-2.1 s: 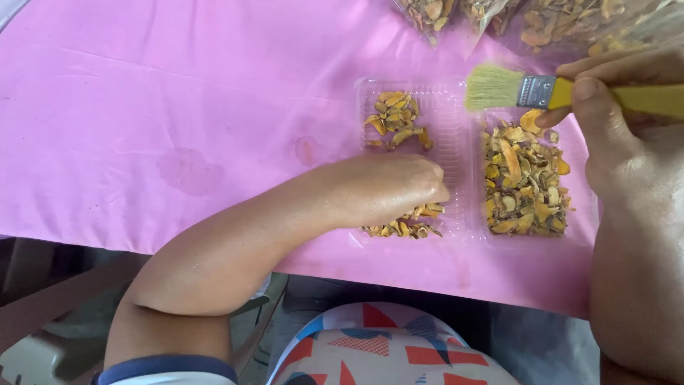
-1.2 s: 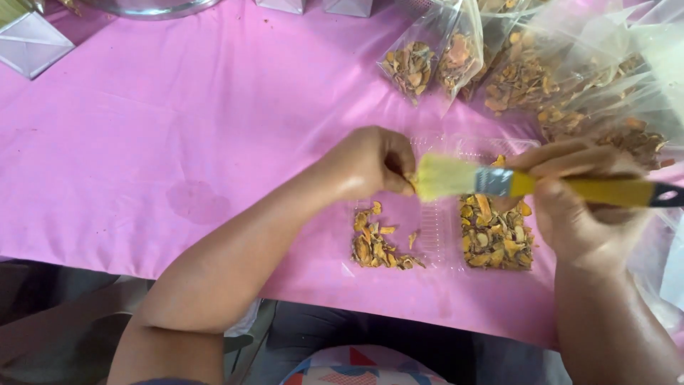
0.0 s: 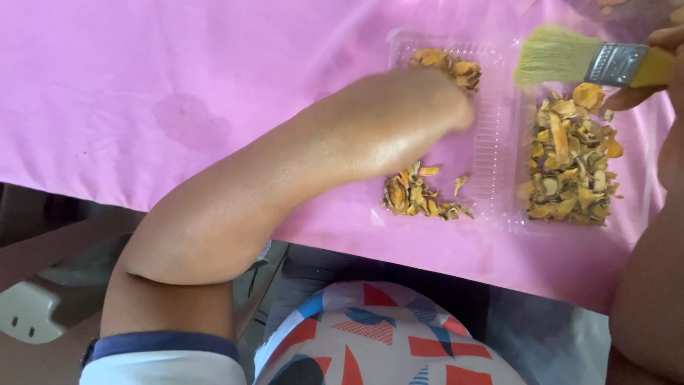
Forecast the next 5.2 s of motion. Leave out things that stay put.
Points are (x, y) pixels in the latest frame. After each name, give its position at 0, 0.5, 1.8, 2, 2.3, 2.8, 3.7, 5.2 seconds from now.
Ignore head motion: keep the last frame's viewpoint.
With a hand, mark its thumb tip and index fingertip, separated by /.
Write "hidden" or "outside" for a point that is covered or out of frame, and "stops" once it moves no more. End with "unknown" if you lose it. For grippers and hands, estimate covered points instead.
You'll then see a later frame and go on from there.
yellow-handled paintbrush: (654, 66) (623, 74) (660, 74) (663, 71) (649, 75) (681, 83) (681, 57) outside
left hand: (406, 133)/(411, 139) (381, 175)/(401, 190) (463, 78)/(444, 74) (476, 123)/(470, 126) (409, 183)/(420, 202) (462, 139)/(471, 144) (477, 80)/(471, 55) (458, 131)/(477, 125)
right hand: (682, 62)/(651, 35) (660, 76)/(630, 53) outside outside/(658, 43) (675, 57)/(668, 62) outside outside outside

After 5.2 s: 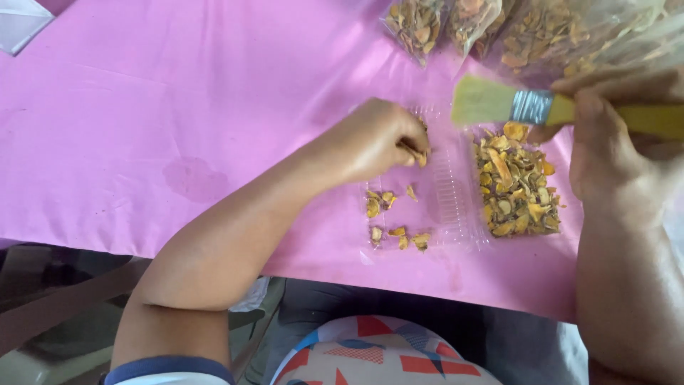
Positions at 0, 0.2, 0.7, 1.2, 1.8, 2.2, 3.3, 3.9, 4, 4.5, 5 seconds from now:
yellow-handled paintbrush: (566, 110) (522, 145) (543, 110) (553, 108) (515, 111) (423, 149) (584, 155) (564, 142) (581, 171) (559, 157) (564, 134)
clear plastic clamshell container: (463, 180) (463, 180) (463, 180) (463, 180) (456, 192) (436, 190) (444, 168) (417, 167) stops
left hand: (415, 166)/(429, 160) (408, 151)/(424, 138) (418, 131)/(419, 121) (399, 130)/(442, 104) (351, 126)/(361, 141) (344, 265)/(328, 271) (381, 244)/(409, 234) (386, 248)/(422, 236) (387, 246)/(417, 239) (388, 238)/(407, 239) (387, 239)/(410, 235)
right hand: (586, 99)/(572, 100) (514, 140)/(510, 136) (534, 108)/(529, 103) (543, 98)/(546, 98) (497, 107)/(496, 113) (401, 153)/(398, 143) (547, 148)/(552, 131) (537, 142)/(530, 136) (544, 177)/(533, 156) (523, 158)/(515, 139) (542, 133)/(536, 121)

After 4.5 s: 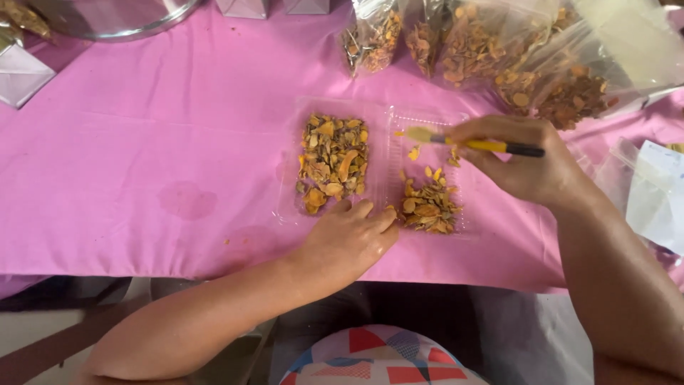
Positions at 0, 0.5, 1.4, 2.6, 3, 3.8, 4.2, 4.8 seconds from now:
yellow-handled paintbrush: (472, 143) (482, 128) (449, 159) (501, 176) (488, 186) (497, 173) stops
clear plastic clamshell container: (381, 171) (382, 169) (378, 164) (373, 160) stops
left hand: (364, 237)/(380, 235) (364, 238)/(383, 232) (373, 230)/(378, 231) (352, 223)/(369, 218) (338, 222)/(360, 216) (360, 214)/(379, 205) (333, 215)/(354, 209) (301, 193)/(348, 173)
right hand: (460, 152)/(450, 138) (476, 132)/(469, 123) (441, 172)/(426, 160) (516, 197)/(497, 172) (507, 228)/(487, 184) outside (679, 86)/(663, 67) outside/(679, 67)

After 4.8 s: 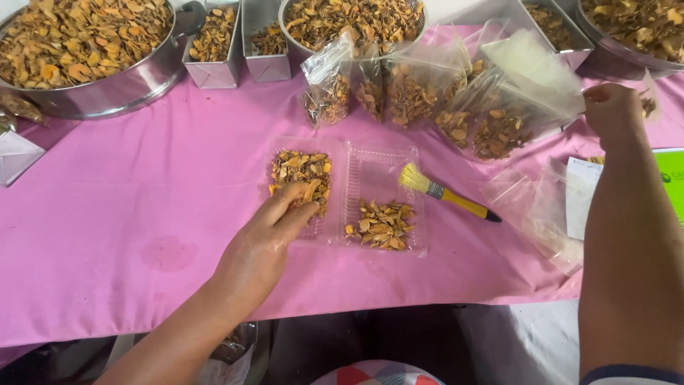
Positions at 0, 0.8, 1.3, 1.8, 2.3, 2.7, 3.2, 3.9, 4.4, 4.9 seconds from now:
small clear zip bag: (648, 98) (485, 94) (320, 89) (362, 137) (370, 152) (368, 153) (375, 156) (376, 162) (361, 102) (357, 118)
left hand: (275, 229)/(314, 206) (350, 189)/(331, 138) (367, 119)/(287, 47) (359, 174)/(355, 91) (363, 186)/(359, 102) (371, 180)/(355, 107) (352, 164)/(365, 119) (378, 202)/(373, 120) (398, 180)/(364, 116) (369, 163)/(358, 175)

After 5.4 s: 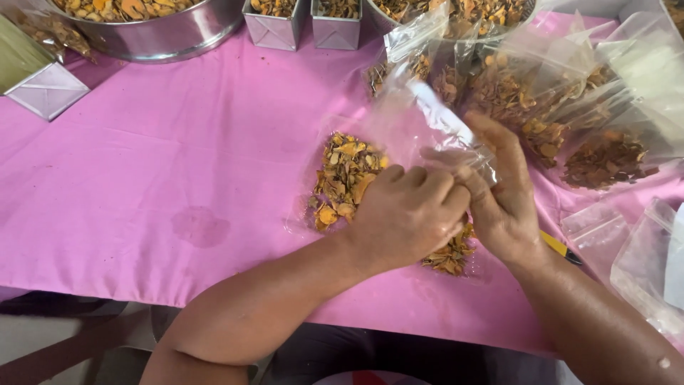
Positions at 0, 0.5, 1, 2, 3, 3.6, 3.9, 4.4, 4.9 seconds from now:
yellow-handled paintbrush: (547, 240) (547, 240) (547, 240) (547, 240) (547, 240) (547, 240) (547, 240) (547, 240) (516, 170)
small clear zip bag: (430, 128) (440, 144) (450, 141) (441, 169) (427, 177) (415, 179) (413, 175) (411, 166) (404, 158)
left hand: (458, 185)/(451, 191) (441, 196)/(443, 225) (461, 197)/(463, 206) (420, 203)/(445, 126) (431, 206)/(439, 158) (418, 211)/(422, 145) (409, 209)/(414, 139) (404, 191)/(414, 124) (396, 191)/(410, 118)
right hand: (463, 172)/(472, 123) (453, 173)/(459, 128) (484, 159)/(471, 122) (446, 183)/(450, 134) (432, 220)/(408, 189) (433, 221)/(418, 181) (435, 217)/(414, 202) (514, 197)/(513, 169) (517, 186)/(502, 144)

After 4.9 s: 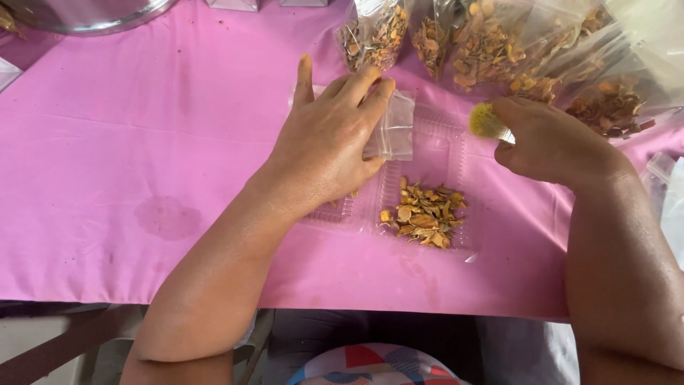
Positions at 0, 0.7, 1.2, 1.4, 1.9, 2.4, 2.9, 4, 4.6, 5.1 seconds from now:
yellow-handled paintbrush: (507, 133) (505, 150) stops
small clear zip bag: (385, 126) (377, 128) (380, 128) (382, 126) (393, 134) (419, 131) (430, 121) (400, 69) (425, 100) (372, 110)
pinch of dried turmeric slices: hidden (422, 202) (430, 171) (439, 148) (434, 135) (430, 131) (449, 117) hidden hidden hidden
left hand: (379, 163)/(388, 80) (359, 153)/(386, 89) (367, 163)/(390, 88) (375, 168)/(389, 87) (378, 150)/(411, 98) (416, 169)/(418, 85) (434, 162)/(426, 70) (395, 87)/(400, 12) (437, 136)/(418, 35) (355, 136)/(379, 62)
right hand: (506, 149)/(491, 104) (418, 213)/(396, 197) (428, 182)/(420, 176) (439, 164)/(435, 151) (426, 149)/(427, 136) (450, 124)/(446, 109) (464, 116)/(458, 107) (513, 120)/(497, 100) (409, 181)/(406, 109) (425, 212)/(402, 169)

